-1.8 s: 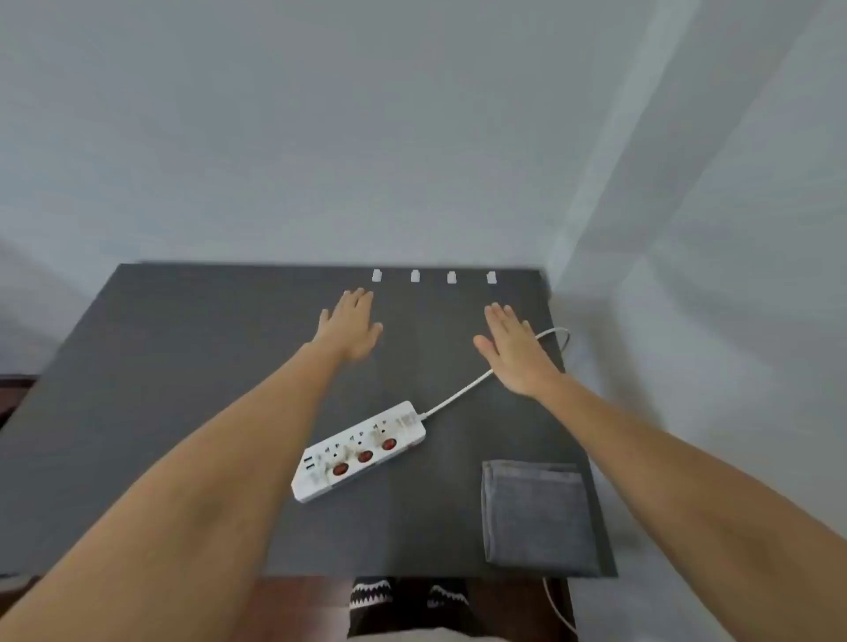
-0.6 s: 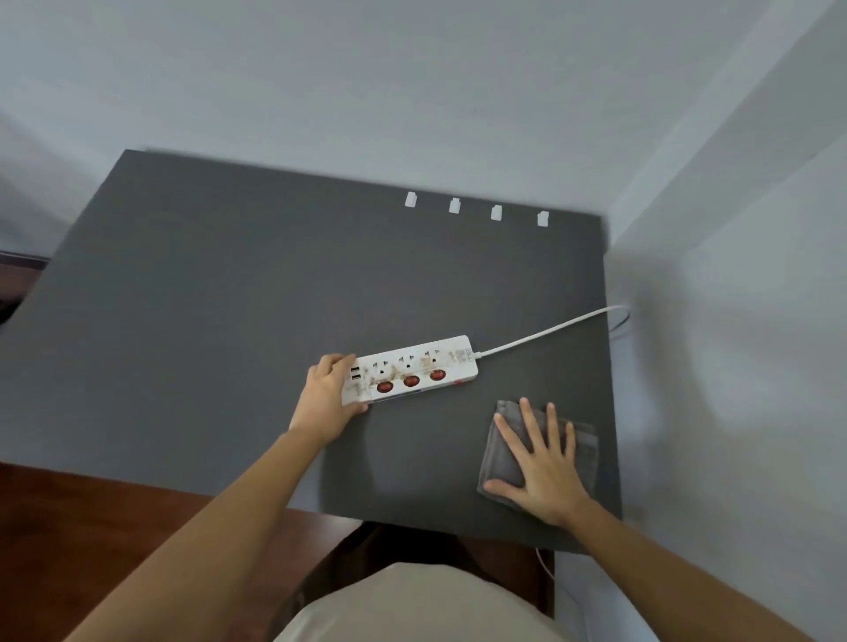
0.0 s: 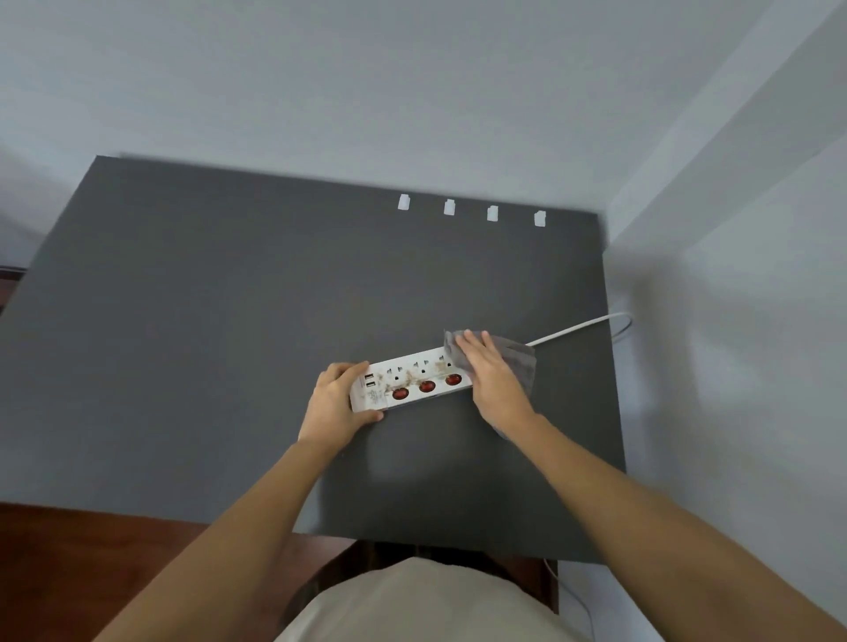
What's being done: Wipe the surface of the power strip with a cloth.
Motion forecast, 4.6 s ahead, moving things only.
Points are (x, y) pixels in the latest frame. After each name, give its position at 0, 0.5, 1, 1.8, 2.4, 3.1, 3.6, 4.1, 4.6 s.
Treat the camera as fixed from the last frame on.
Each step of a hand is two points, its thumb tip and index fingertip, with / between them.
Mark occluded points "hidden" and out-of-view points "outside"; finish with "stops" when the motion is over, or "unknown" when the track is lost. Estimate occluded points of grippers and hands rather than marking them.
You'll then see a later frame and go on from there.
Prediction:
white power strip: (416, 377) (418, 376) (416, 378) (418, 382) (417, 375) (427, 382) (382, 387) (423, 370) (426, 368)
gray cloth: (495, 363) (488, 370) (470, 378) (422, 378) (415, 398) (484, 373) (451, 371) (482, 355) (478, 390)
white power strip cable: (569, 330) (569, 332) (558, 337) (551, 344) (550, 341) (568, 342) (564, 350) (568, 337) (567, 337)
left hand: (382, 414)/(365, 363) (383, 415)/(365, 364) (377, 420)/(363, 362) (376, 424)/(346, 363) (377, 414)/(345, 359) (373, 424)/(362, 382) (357, 406)/(371, 382) (372, 394)/(370, 367) (385, 414)/(374, 363)
right hand: (479, 369)/(464, 329) (494, 359)/(483, 320) (481, 362)/(467, 325) (410, 398)/(376, 366) (408, 423)/(372, 409) (507, 367)/(486, 328) (455, 405)/(403, 368) (487, 384)/(445, 337) (475, 411)/(449, 363)

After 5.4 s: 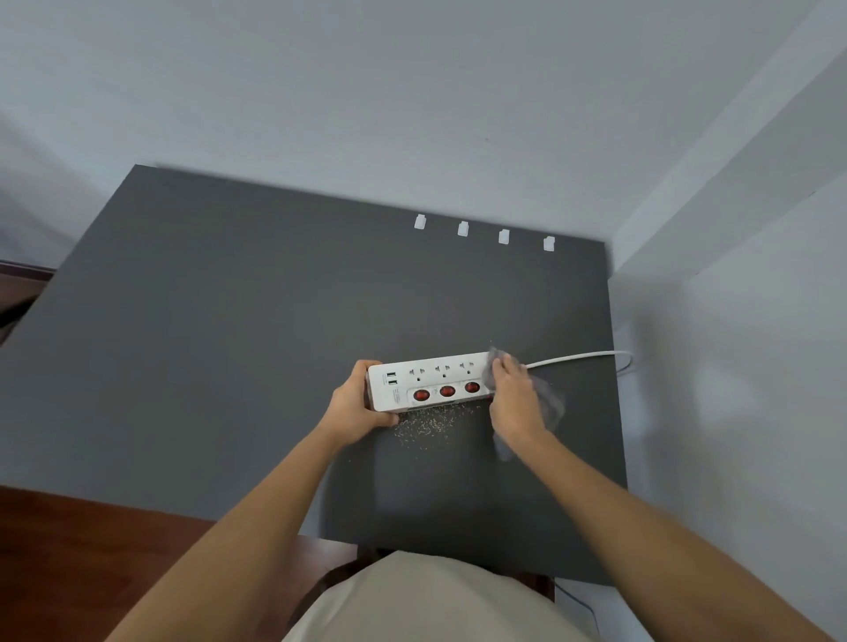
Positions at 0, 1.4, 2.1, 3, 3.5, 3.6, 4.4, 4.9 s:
white power strip: (437, 380) (442, 383) (446, 378) (452, 368) (458, 365) (419, 349) (432, 310) (421, 291)
gray cloth: (523, 401) (467, 390) (518, 404) (520, 411) (506, 347) (466, 356) (601, 361) (616, 358)
white power strip cable: (576, 356) (576, 359) (587, 357) (595, 356) (600, 359) (588, 366) (555, 330) (559, 328)
left hand: (394, 422)/(384, 375) (403, 425)/(387, 380) (403, 415)/(392, 370) (415, 405)/(401, 359) (423, 384)/(415, 354) (431, 367)/(429, 346) (365, 296)/(381, 298) (355, 272)/(368, 283)
right hand: (503, 398)/(499, 357) (422, 413)/(418, 403) (492, 370)/(493, 365) (513, 370)/(523, 367) (526, 316)/(525, 315) (474, 323)/(470, 320) (609, 304)/(616, 347) (619, 297)/(626, 334)

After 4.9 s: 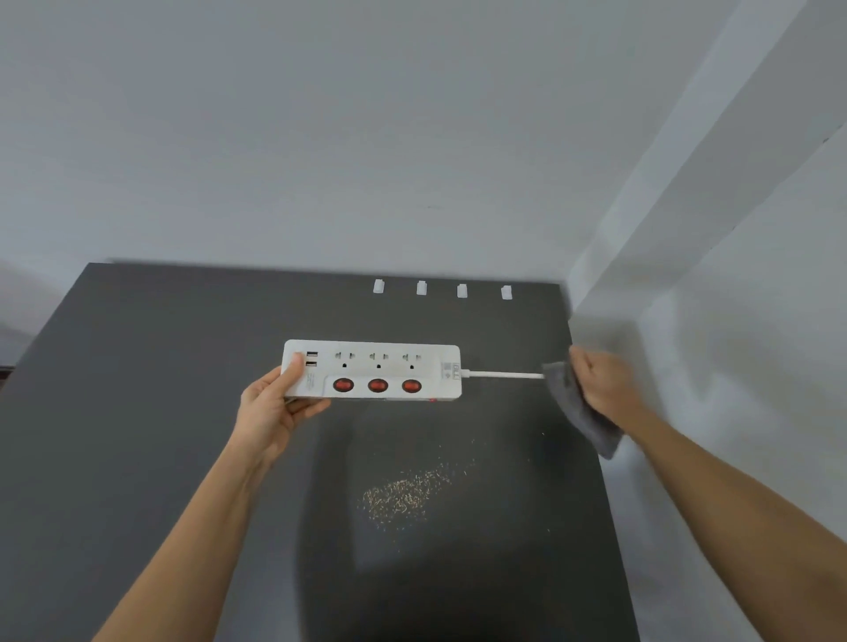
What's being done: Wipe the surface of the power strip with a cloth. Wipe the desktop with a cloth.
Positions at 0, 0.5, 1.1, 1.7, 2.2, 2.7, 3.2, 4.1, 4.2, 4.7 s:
white power strip: (372, 371) (366, 326) (378, 333) stops
gray cloth: (580, 408) (560, 363) (552, 335) (351, 568) (346, 525) (520, 468) (614, 460) (503, 454) (529, 474) (601, 573)
white power strip cable: (527, 376) (513, 338) (506, 345) (523, 343) stops
left hand: (305, 359)/(321, 366) (315, 318)/(319, 328) (326, 327)/(311, 338) (270, 486)/(257, 456) (264, 491)/(254, 461) (319, 459)/(303, 442) (326, 452)/(309, 433) stops
right hand: (573, 346)/(585, 382) (558, 308)/(561, 328) (575, 271)/(567, 307) (322, 552)/(330, 511) (315, 521)/(314, 476) (501, 449)/(515, 423) (608, 443)/(620, 429) (491, 436)/(512, 418) (518, 454)/(538, 439) (598, 552)/(612, 543)

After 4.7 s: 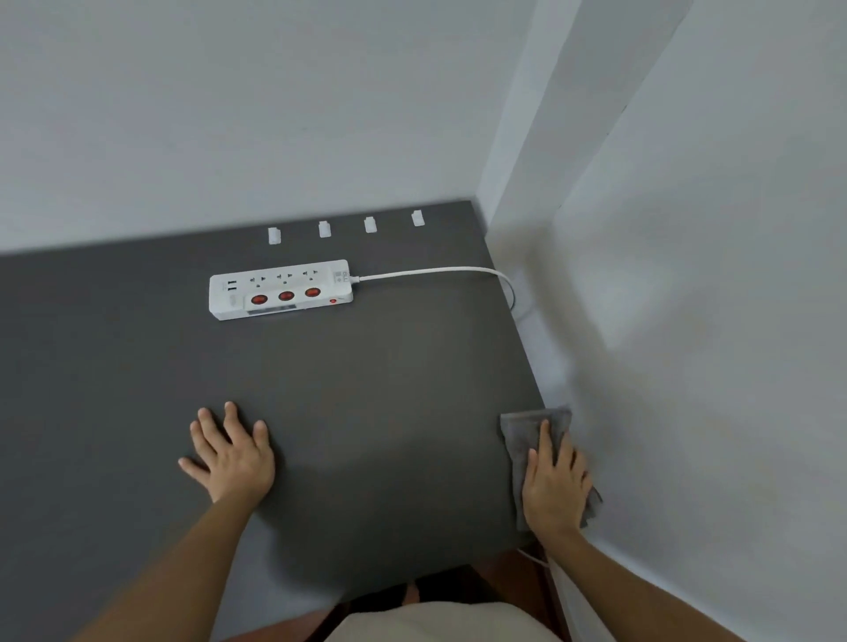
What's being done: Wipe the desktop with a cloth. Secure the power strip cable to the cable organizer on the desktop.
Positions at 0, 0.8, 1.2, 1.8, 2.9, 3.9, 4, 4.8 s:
white power strip: (281, 289) (281, 289) (281, 289) (264, 296) (121, 304) stops
gray cloth: (545, 463) (511, 461) (524, 449) stops
white power strip cable: (446, 269) (446, 269) (446, 269) (429, 275) (374, 247) (334, 240) (335, 240) (373, 236)
left hand: (258, 426)/(231, 411) (261, 427)/(229, 406) (290, 381)/(252, 354) (337, 292)/(353, 259) (260, 238)/(259, 243) (307, 230)/(302, 232) (308, 230)/(302, 232) (353, 221)/(350, 224)
right hand: (536, 450)/(548, 437) (492, 457)/(509, 427) (538, 350)/(547, 319) (436, 266)/(439, 277) (259, 229)/(271, 237) (318, 222)/(319, 231) (317, 221)/(320, 231) (363, 219)/(365, 223)

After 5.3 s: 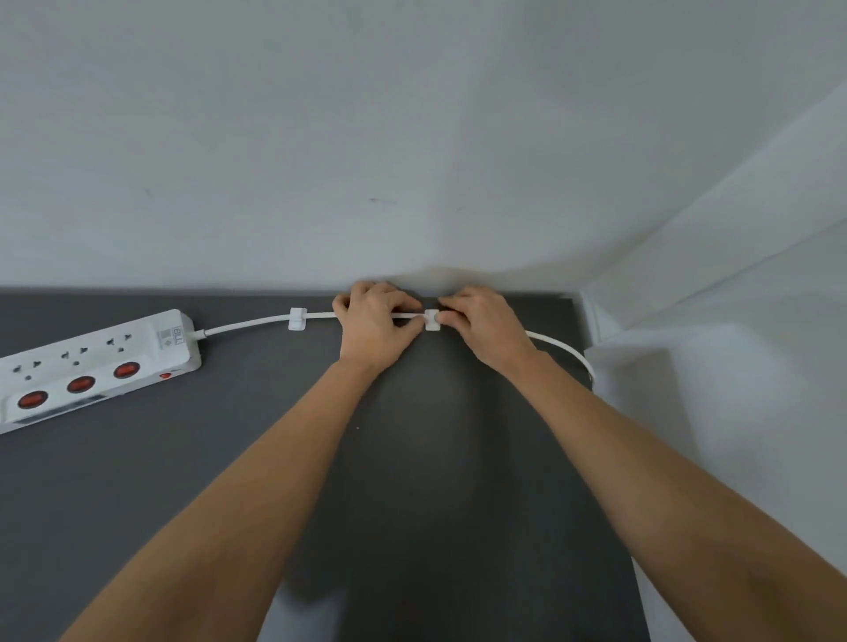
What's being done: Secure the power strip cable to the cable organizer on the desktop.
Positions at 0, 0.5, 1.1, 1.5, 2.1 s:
white power strip: (77, 371) (77, 371) (77, 371) (107, 364) (129, 324)
white power strip cable: (417, 315) (392, 315) (391, 317) (408, 314) (406, 311)
left hand: (424, 313)/(420, 306) (488, 313)/(480, 313) (485, 311)/(478, 317) (263, 375)/(255, 291) (153, 360)/(172, 282)
right hand: (440, 312)/(442, 307) (496, 309)/(494, 308) (494, 310)/(490, 309) (557, 338)/(522, 311) (557, 344)/(536, 314)

